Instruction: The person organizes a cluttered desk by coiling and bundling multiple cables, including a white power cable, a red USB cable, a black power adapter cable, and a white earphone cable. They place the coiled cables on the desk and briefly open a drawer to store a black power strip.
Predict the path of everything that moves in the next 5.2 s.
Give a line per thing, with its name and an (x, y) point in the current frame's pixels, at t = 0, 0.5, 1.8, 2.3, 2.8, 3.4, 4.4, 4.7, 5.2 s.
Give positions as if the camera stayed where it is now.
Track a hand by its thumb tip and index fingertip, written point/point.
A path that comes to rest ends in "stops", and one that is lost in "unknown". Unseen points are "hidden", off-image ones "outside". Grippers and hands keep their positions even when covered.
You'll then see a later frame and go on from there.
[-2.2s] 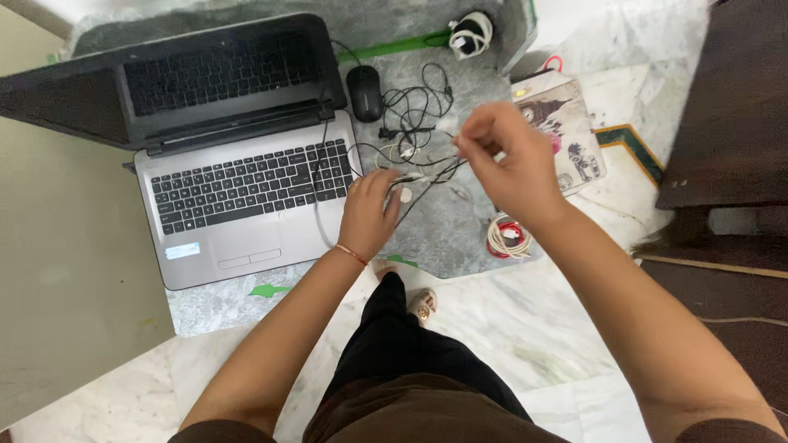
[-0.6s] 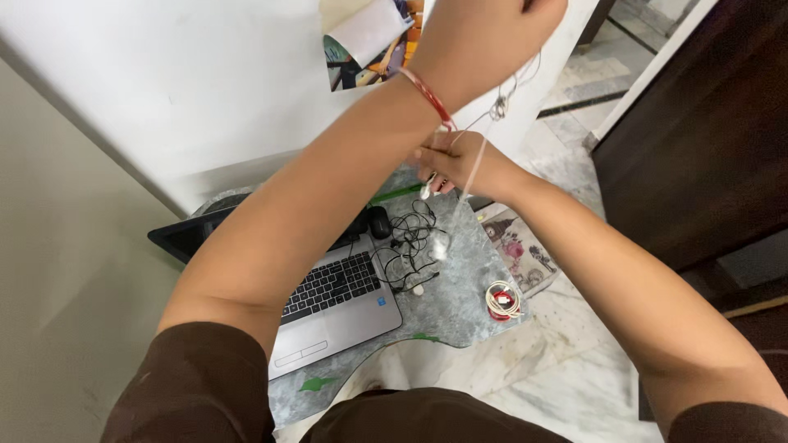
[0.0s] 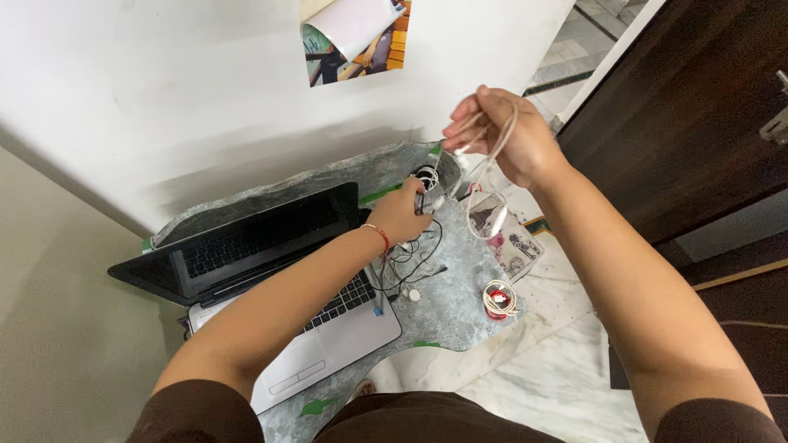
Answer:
white earphones: (483, 172) (556, 159) (593, 125) (513, 106) (515, 143) (486, 206) (432, 206) (473, 199) (470, 158)
left hand: (432, 217)/(420, 188) (374, 205)/(378, 193) (539, 164)/(528, 131) (491, 94)/(493, 112) (540, 28)/(526, 60) (546, 145)/(518, 155) (486, 139)/(461, 123) (479, 164)/(466, 151) (468, 212)/(463, 203)
right hand: (489, 88)/(465, 120) (573, 93)/(553, 117) (603, 23)/(571, 42) (554, 86)/(539, 82) (515, 128)/(505, 133) (541, 179)/(513, 149) (466, 169)/(448, 154) (512, 116)/(500, 135) (529, 111)/(515, 126)

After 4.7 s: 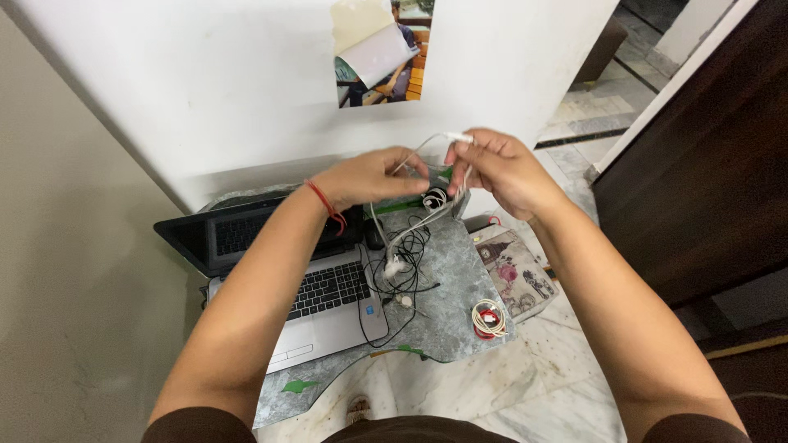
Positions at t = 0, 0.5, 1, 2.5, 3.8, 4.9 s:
white earphones: (425, 215) (432, 181) (446, 172) (439, 188) (452, 229) (476, 286)
left hand: (430, 184)/(430, 175) (432, 231)/(434, 225) (426, 156)/(432, 141) (390, 124)/(386, 108) (423, 190)/(472, 235) (481, 291)/(472, 288)
right hand: (460, 147)/(451, 162) (471, 143)/(462, 156) (489, 209)/(481, 216) (469, 204)/(468, 219) (466, 178)/(462, 190) (487, 309)/(505, 266)

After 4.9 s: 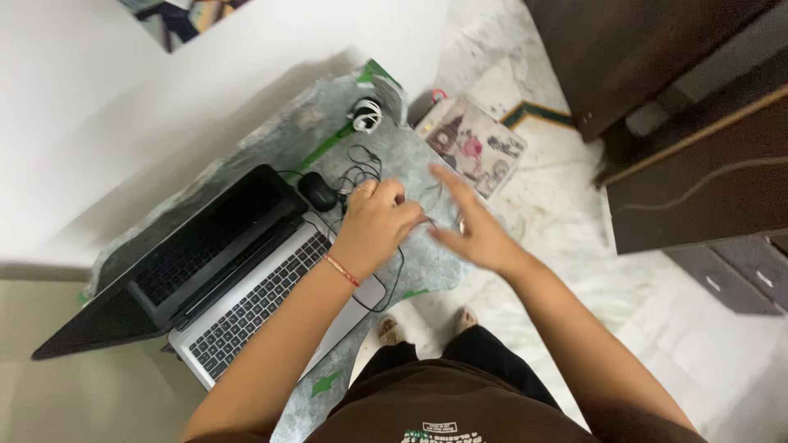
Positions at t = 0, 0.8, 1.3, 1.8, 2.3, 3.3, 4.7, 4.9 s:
white earphones: (412, 215) (483, 244) (480, 238) (480, 229) (479, 223) (489, 223) stops
white charging cable with round puck: (370, 242) (370, 242) (370, 242) (370, 242) (370, 242) (370, 242) (355, 134) (382, 138)
left hand: (420, 219)/(409, 219) (468, 227)/(472, 236) (466, 222)/(465, 222) (472, 224)/(462, 224) (442, 239)/(441, 227) (334, 280)/(334, 272) (334, 168)/(348, 156) (366, 165)/(380, 155)
right hand: (435, 230)/(438, 177) (495, 238)/(496, 228) (493, 223)/(490, 212) (480, 231)/(489, 199) (469, 232)/(470, 204) (376, 217)/(380, 215) (383, 223)/(375, 176) (414, 230)/(404, 200)

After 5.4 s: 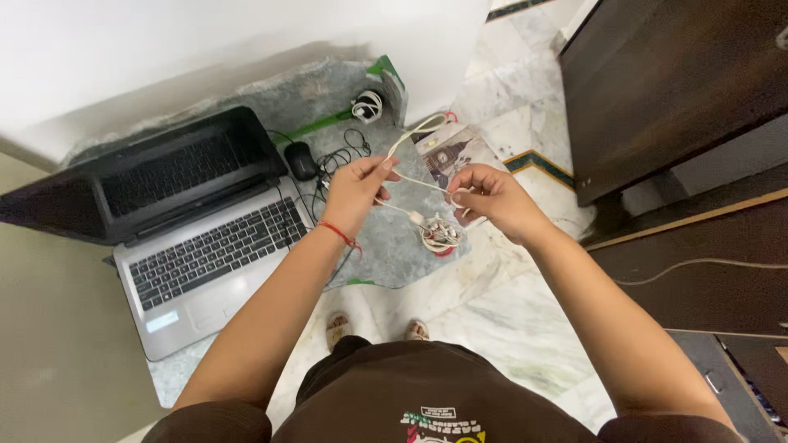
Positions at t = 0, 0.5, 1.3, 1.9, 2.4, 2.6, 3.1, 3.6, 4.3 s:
white charging cable with round puck: (406, 154) (380, 183) (445, 227) (443, 227) (447, 228) (449, 233) (440, 226) stops
black USB cable: (330, 175) (330, 175) (330, 175) (330, 175) (330, 175) (330, 175) (330, 175) (355, 193) (354, 139)
left hand: (387, 165)/(394, 165) (309, 171)/(318, 172) (436, 239)/(433, 236) (418, 240)/(410, 220) (451, 245)/(433, 214) (450, 257)/(434, 218) (433, 251)/(417, 217) (331, 243)/(331, 228) (319, 181)/(316, 164)
right hand: (456, 201)/(451, 195) (505, 209)/(495, 207) (458, 228)/(456, 221) (451, 242)/(447, 232) (465, 210)/(447, 201) (465, 220)/(458, 213) (456, 211)/(455, 202) (367, 227)/(363, 214) (369, 114)/(367, 109)

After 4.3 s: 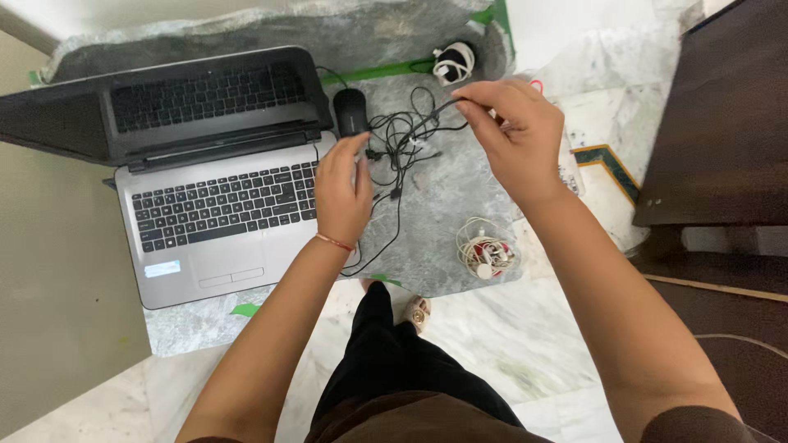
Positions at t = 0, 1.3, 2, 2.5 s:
black USB cable: (425, 121) (405, 160) (361, 148) (390, 175)
left hand: (365, 160)/(366, 137) outside (306, 89)/(336, 108) (365, 161)/(372, 211)
right hand: (463, 103)/(463, 95) (453, 225)/(441, 209) (380, 226)/(381, 213) (400, 181)/(404, 172)

